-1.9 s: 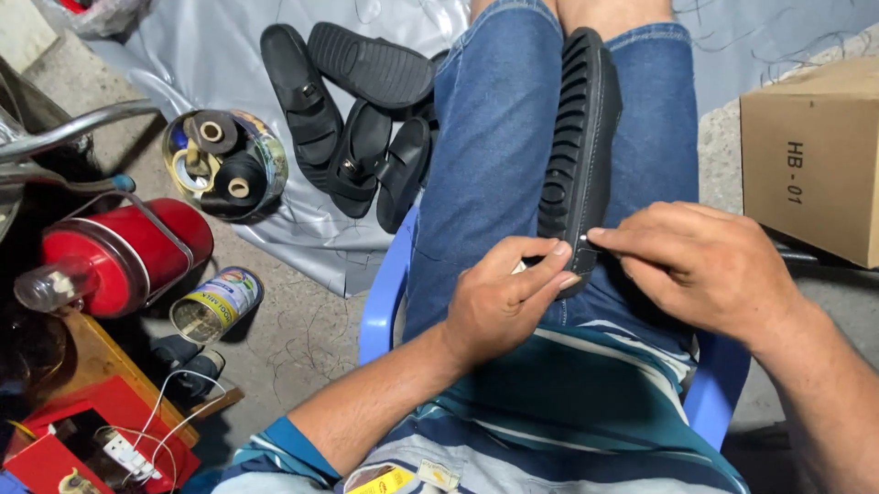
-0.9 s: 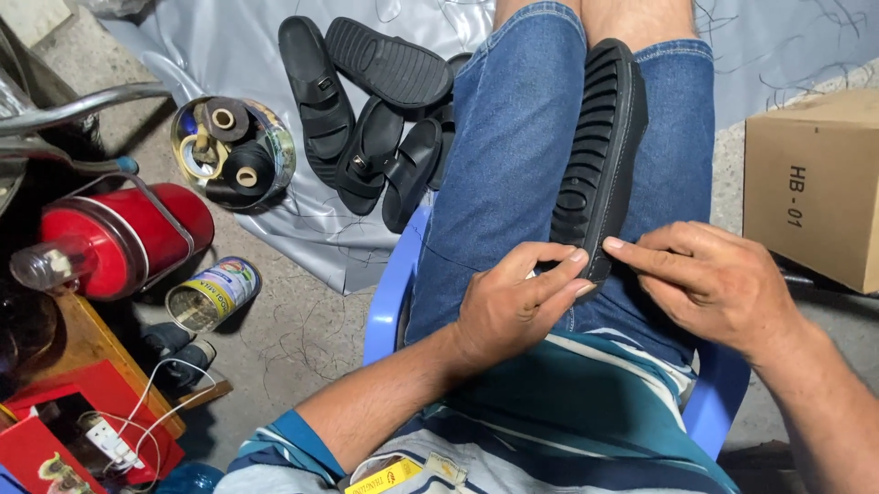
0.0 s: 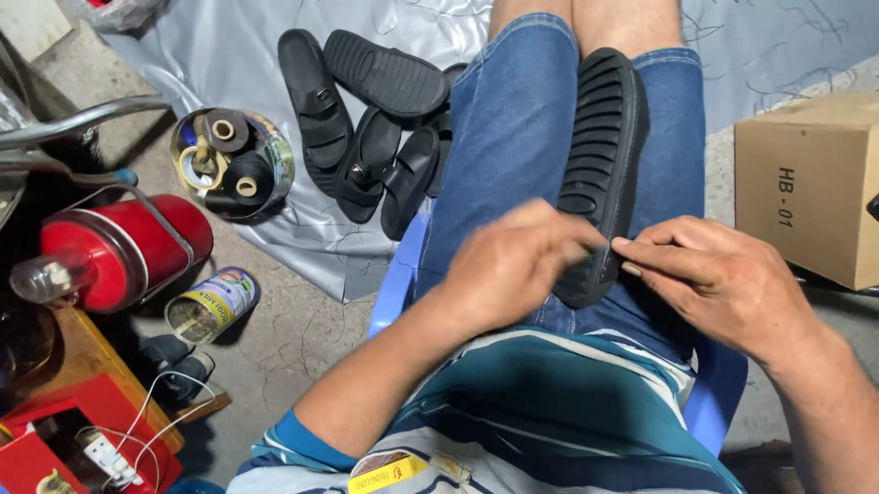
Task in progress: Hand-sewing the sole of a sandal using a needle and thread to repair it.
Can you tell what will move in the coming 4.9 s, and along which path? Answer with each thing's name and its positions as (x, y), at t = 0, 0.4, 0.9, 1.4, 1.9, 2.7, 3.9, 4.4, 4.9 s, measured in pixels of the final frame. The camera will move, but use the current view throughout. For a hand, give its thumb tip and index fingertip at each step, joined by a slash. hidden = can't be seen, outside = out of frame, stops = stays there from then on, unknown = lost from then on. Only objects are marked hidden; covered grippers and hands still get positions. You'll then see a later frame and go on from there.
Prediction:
black sandal with ribbed sole: (602, 176) (600, 177) (609, 176) (625, 192) (627, 194) (619, 180) (624, 164) (608, 171) (595, 177)
sewing awl needle: hidden hidden (674, 258) (666, 259) (668, 257) (670, 255) (658, 272) (653, 266) (648, 261)
small white thread bobbin: hidden hidden hidden (557, 250) hidden hidden (491, 259) hidden hidden
left hand: (603, 270)/(631, 262) (560, 261)/(619, 228) (627, 268)/(633, 253) (597, 278)/(596, 275) (595, 285)/(599, 281) (566, 284)/(582, 257) (575, 323)/(584, 204) unknown
right hand: (647, 270)/(616, 243) (649, 268)/(621, 246) (723, 282)/(672, 239) (644, 269)/(652, 277) outside (625, 242)/(623, 243) (611, 249)/(627, 208) unknown

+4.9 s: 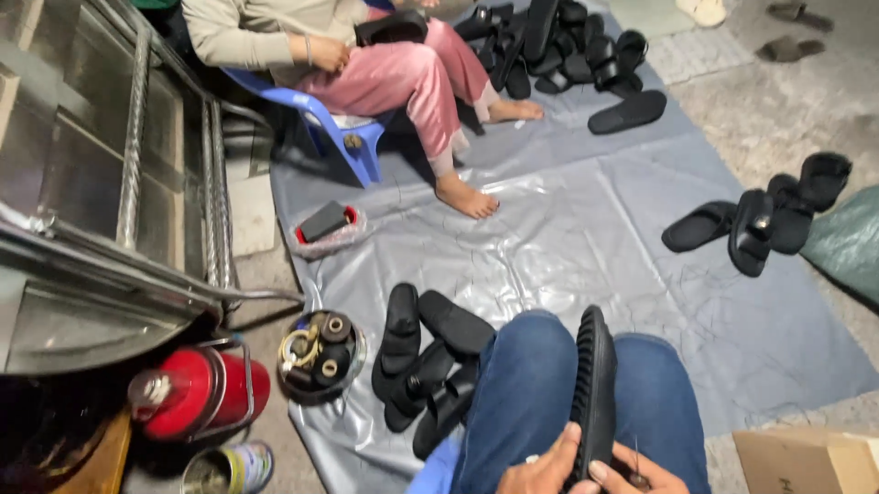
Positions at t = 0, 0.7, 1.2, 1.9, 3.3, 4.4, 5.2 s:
black sandal with ribbed sole: (593, 401) (617, 405) (606, 406) (584, 408) (576, 398) stops
sewing awl needle: (637, 479) outside outside (598, 472) hidden (587, 457) (640, 484)
small white thread bobbin: hidden hidden hidden (523, 452) outside hidden hidden
left hand: (597, 482)/(577, 427) (651, 487)/(615, 426) outside/(598, 433) outside/(576, 458) outside/(560, 460) (522, 471)/(530, 465) (540, 464)/(591, 444)
right hand: (595, 473)/(598, 454) (624, 484)/(615, 461) outside/(607, 476) outside/(606, 459) outside/(584, 461) (625, 485)/(601, 457) outside/(616, 473)

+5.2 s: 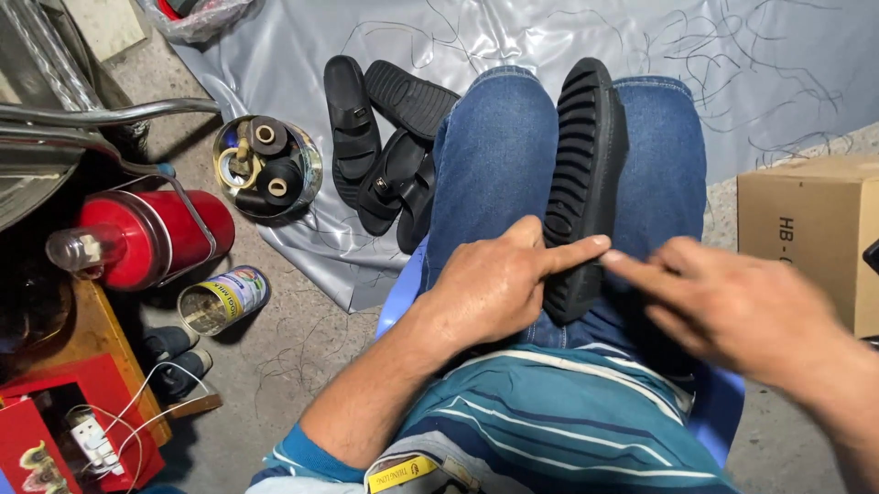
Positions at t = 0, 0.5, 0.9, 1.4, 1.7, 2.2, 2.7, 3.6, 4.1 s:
black sandal with ribbed sole: (585, 189) (586, 186) (591, 190) (588, 190) (590, 190) (585, 193) (587, 193) (598, 218) (585, 210)
sewing awl needle: (656, 276) (699, 289) (674, 272) (616, 284) (616, 274) (617, 254) (644, 267) (644, 308) (635, 317)
small white thread bobbin: hidden hidden hidden (527, 275) (525, 278) (528, 290) hidden hidden (510, 302)
left hand: (533, 275)/(599, 243) (602, 276)/(607, 260) (590, 276)/(596, 250) (569, 300)/(582, 294) (557, 306)/(573, 299) (542, 364)/(564, 364) (538, 282)/(562, 260) (584, 332)/(576, 249) (565, 344)/(556, 274)
right hand: (665, 315)/(623, 263) (674, 317)/(646, 234) (627, 281)/(624, 280) (606, 289)/(604, 288) outside/(868, 206) (605, 255)/(601, 242) (605, 256)/(605, 250) (607, 298)/(608, 306) (599, 314)/(600, 322)

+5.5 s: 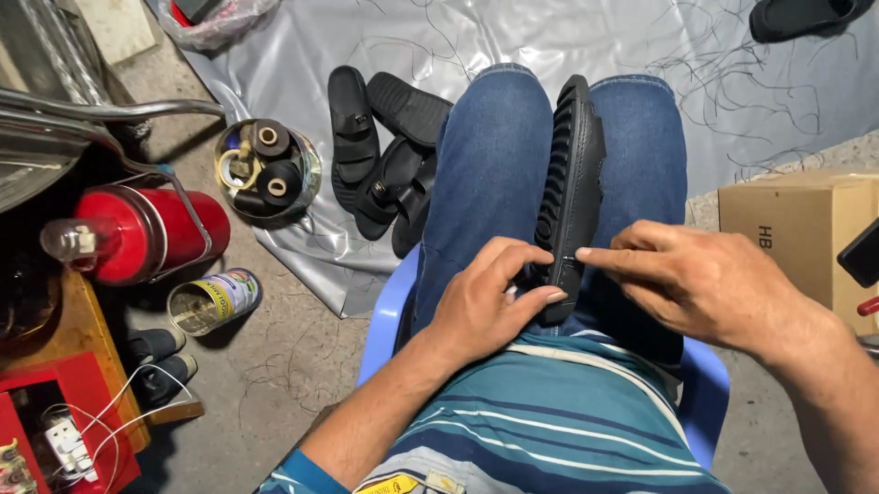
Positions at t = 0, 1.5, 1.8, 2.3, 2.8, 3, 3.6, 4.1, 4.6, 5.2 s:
sewing awl needle: (575, 259) (569, 254) (570, 251) (638, 255) (705, 259) (625, 258) (597, 269) (615, 257) (636, 244) (583, 247)
small white thread bobbin: hidden hidden hidden hidden hidden hidden (519, 264) hidden hidden (349, 199)
left hand: (557, 296)/(551, 260) (565, 290)/(560, 262) (493, 284)/(497, 275) (539, 267)/(553, 230) (553, 275)/(585, 230) (590, 281)/(597, 243) (561, 286)/(565, 278) (525, 274)/(534, 234) (557, 304)/(555, 238) (427, 210)/(427, 196)
right hand: (625, 282)/(581, 250) (601, 264)/(591, 257) (608, 272)/(591, 250) (610, 283)/(577, 252) (688, 307)/(642, 247) (669, 297)/(624, 242) (598, 287)/(612, 290) (639, 258)/(660, 234) (599, 240)/(592, 233) (636, 267)/(592, 236)

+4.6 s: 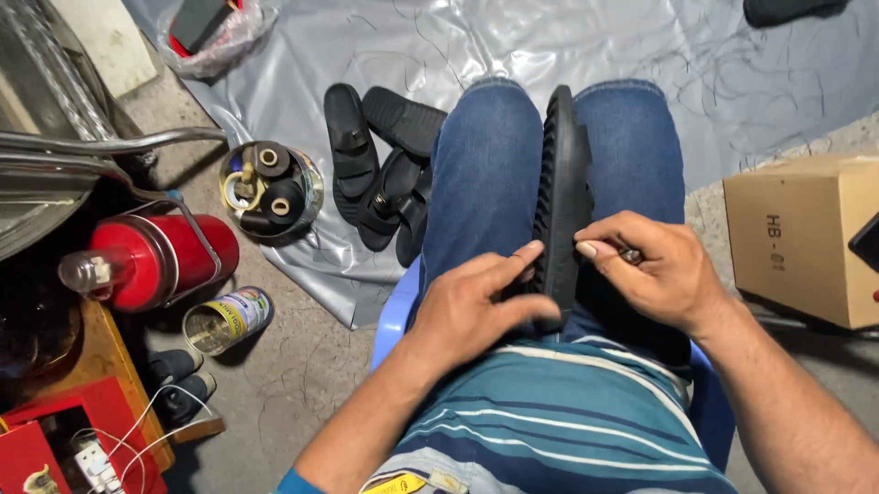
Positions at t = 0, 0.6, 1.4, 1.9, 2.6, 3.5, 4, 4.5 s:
sewing awl needle: (625, 252) (573, 258) (572, 254) (571, 252) hidden (637, 276) hidden hidden
small white thread bobbin: hidden (339, 226) (507, 287) hidden hidden (526, 271) (511, 267) (528, 286)
left hand: (548, 317)/(543, 251) (416, 232)/(415, 217) (550, 289)/(547, 262) (551, 287)/(548, 260) (533, 278)/(548, 253) (564, 264)/(568, 257) (551, 298)/(560, 286) (542, 352)/(565, 354)
right hand: (588, 251)/(582, 244) (627, 276)/(580, 247) (608, 282)/(579, 251) (601, 264)/(597, 252) (597, 287)/(576, 251) (600, 274)/(593, 268) outside/(858, 177) (593, 247)/(588, 235)

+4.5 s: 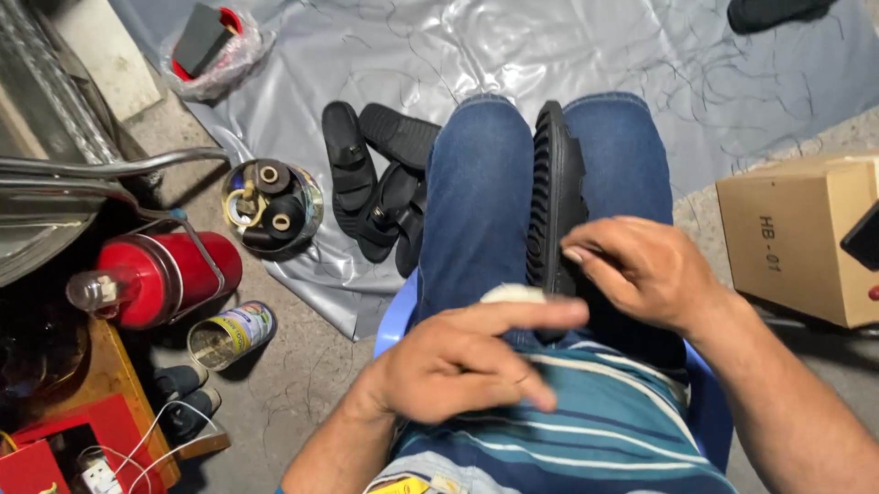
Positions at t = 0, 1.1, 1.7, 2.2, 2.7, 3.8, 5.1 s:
sewing awl needle: hidden (569, 256) (564, 258) (560, 261) hidden (623, 267) (598, 292)
left hand: (526, 358)/(550, 360) (549, 295)/(538, 252) (552, 291)/(544, 264) (560, 294)/(549, 268) (522, 299)/(536, 293) (593, 294)/(594, 268) (556, 303)/(562, 294)
right hand: (579, 255)/(574, 244) (615, 273)/(569, 247) (608, 285)/(572, 254) (592, 270)/(579, 260) (618, 280)/(596, 259) (677, 296)/(624, 253) (593, 303)/(595, 287)

